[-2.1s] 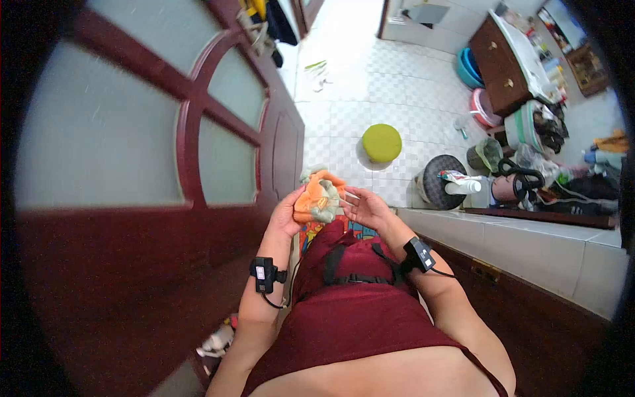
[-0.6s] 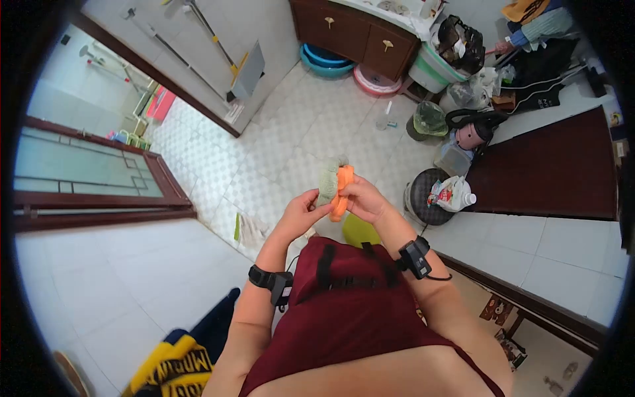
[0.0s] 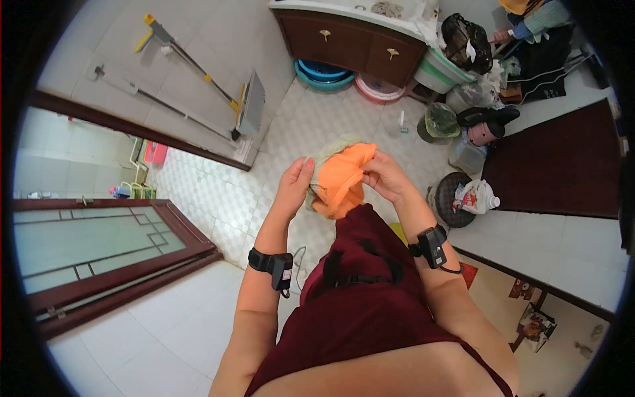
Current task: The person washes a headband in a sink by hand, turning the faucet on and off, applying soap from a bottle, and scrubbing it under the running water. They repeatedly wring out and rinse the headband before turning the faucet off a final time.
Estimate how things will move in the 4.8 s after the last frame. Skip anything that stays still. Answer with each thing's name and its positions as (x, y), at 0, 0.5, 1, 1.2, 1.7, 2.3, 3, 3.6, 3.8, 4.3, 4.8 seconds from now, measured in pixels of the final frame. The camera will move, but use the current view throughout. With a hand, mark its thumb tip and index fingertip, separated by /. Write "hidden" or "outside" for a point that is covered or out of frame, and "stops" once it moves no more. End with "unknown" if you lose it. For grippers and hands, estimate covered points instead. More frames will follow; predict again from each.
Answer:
orange and green headband: (339, 179) (326, 33) outside outside outside outside outside outside outside outside outside
left hand: (312, 160)/(321, 164) (310, 21)/(319, 23) outside outside outside outside outside outside outside outside outside
right hand: (364, 164)/(353, 151) (342, 25)/(333, 28) outside outside outside outside outside outside outside outside outside

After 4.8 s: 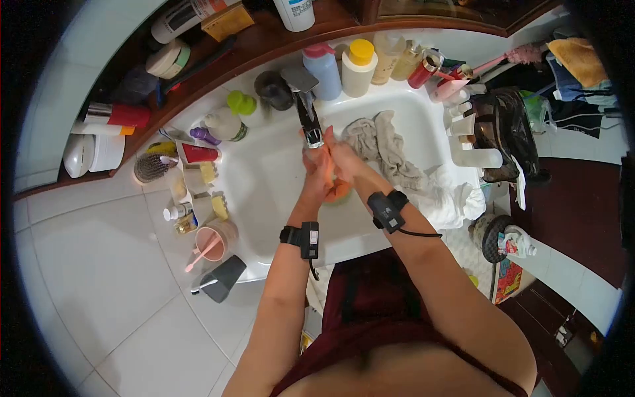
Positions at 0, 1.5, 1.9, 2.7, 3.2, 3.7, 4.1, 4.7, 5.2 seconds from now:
orange and green headband: (334, 182) (305, 149) (302, 158) (310, 161) stops
left hand: (317, 151)/(327, 138) (313, 157)/(312, 157) (327, 166)/(314, 148) (330, 186)/(310, 169) (333, 185)/(313, 168) stops
right hand: (325, 133)/(312, 141) (326, 142)/(326, 136) (319, 137)/(316, 143) (316, 177)/(312, 160) (322, 161)/(319, 149) (324, 160)/(329, 155) (312, 172)/(311, 163) (325, 174)/(322, 166) (325, 167)/(321, 155)

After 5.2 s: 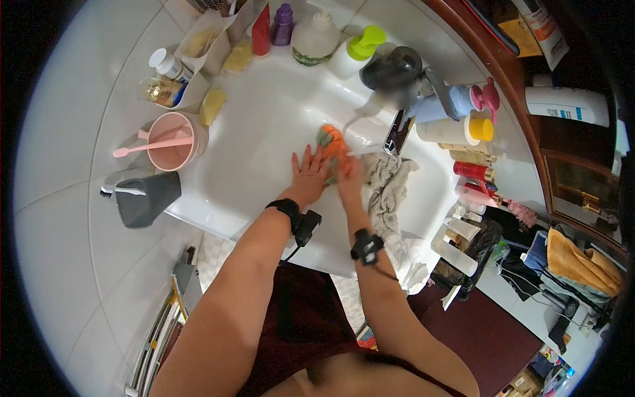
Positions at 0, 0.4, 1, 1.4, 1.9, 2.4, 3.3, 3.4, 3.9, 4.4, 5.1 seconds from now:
orange and green headband: (334, 148) (334, 147) (336, 151) (322, 153) (300, 176) (305, 172) (305, 162) (309, 161) (316, 156) (328, 162) (327, 162)
gray cloth: (388, 185) (388, 185) (388, 185) (388, 185) (388, 185) (388, 185) (388, 185) (388, 185) (388, 185) (400, 190) (400, 193)
left hand: (324, 184)/(329, 155) (321, 181)/(330, 157) (327, 184)/(328, 155) (309, 175)/(314, 142) (334, 211)/(333, 185) (337, 207)/(334, 176) (314, 187)/(317, 162) stops
right hand: (340, 163)/(347, 149) (346, 152)/(349, 148) (355, 153)/(359, 147) (371, 147)/(372, 144) (334, 174)/(338, 162) (338, 180)/(341, 171) (316, 164)/(324, 156) (325, 150)/(333, 145) (319, 173)/(325, 160) (360, 172)/(371, 158) (353, 166)/(363, 153)

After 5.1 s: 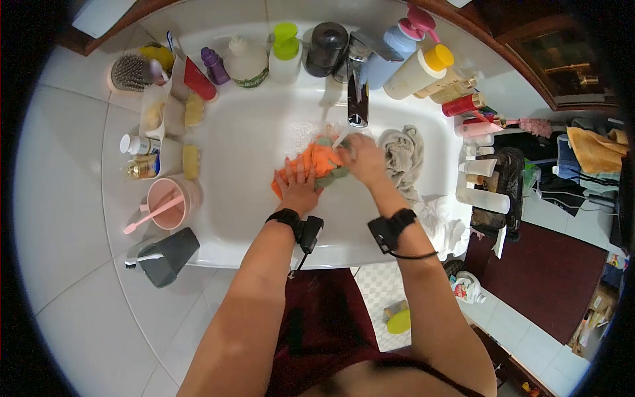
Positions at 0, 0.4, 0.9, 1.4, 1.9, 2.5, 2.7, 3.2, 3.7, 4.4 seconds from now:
orange and green headband: (317, 163) (319, 159) (320, 148) (314, 148) (311, 155) (340, 171) (324, 172) (329, 170) (325, 180) (324, 180)
left hand: (321, 188)/(312, 164) (319, 182)/(315, 160) (326, 173)/(321, 148) (324, 174)/(319, 153) (330, 168)/(313, 148) (334, 196)/(317, 173) (331, 191)/(318, 168) (335, 184)/(319, 162) (337, 187)/(320, 162) (335, 191)/(319, 163)
right hand: (341, 156)/(347, 138) (327, 184)/(329, 173) (336, 144)/(344, 132) (332, 153)/(334, 141) (336, 206)/(330, 197) (359, 145)/(362, 135) (333, 182)/(330, 168) (339, 146)/(339, 136) (325, 158)/(331, 156) (328, 159)/(335, 160)

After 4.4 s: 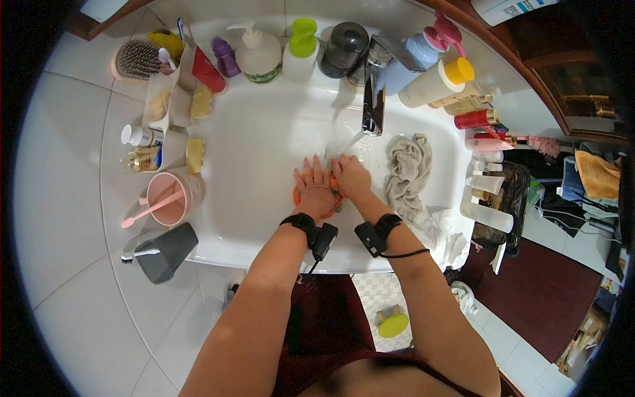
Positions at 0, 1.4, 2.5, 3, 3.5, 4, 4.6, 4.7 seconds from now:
orange and green headband: (329, 184) (337, 169) (320, 154) (337, 163) (351, 162) (354, 172) (349, 175) (345, 169)
left hand: (340, 195)/(326, 165) (336, 170)/(336, 149) (342, 134)/(347, 135) (364, 175)/(349, 162) (331, 128)/(354, 143) (335, 132)/(352, 134) (328, 125)/(341, 135) (314, 118)/(334, 128)
right hand: (335, 162)/(342, 163) (347, 142)/(350, 142) (357, 138)/(353, 136) (363, 137)/(361, 135) (344, 171)/(343, 157) (353, 153)/(355, 147) (350, 150)/(351, 146) (352, 153)/(351, 143)

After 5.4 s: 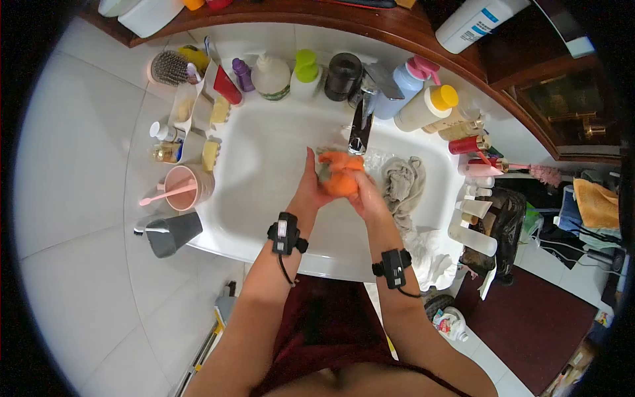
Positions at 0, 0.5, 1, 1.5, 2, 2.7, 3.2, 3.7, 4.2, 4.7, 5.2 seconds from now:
orange and green headband: (339, 174) (349, 179) (345, 173) (338, 167) (342, 180) (320, 205) (316, 216) (287, 228) (299, 216) (303, 210) (305, 219)
left hand: (317, 150)/(338, 157) (336, 172)/(348, 164) (366, 187)/(350, 157) (349, 169)/(347, 162) (348, 187)/(351, 180) (335, 224)/(332, 210) (322, 231)/(322, 219) (286, 232)/(291, 223) (294, 215)/(301, 212) (297, 211)/(306, 207) (298, 220)/(309, 214)
right hand: (351, 168)/(343, 162) (367, 159)/(353, 149) (342, 152)/(340, 154) (392, 139)/(406, 117) (381, 172)/(383, 153) (322, 195)/(326, 193) (319, 198)/(320, 192) (342, 219)/(338, 213) (332, 175)/(333, 172) (326, 167)/(326, 168) (361, 175)/(358, 174)

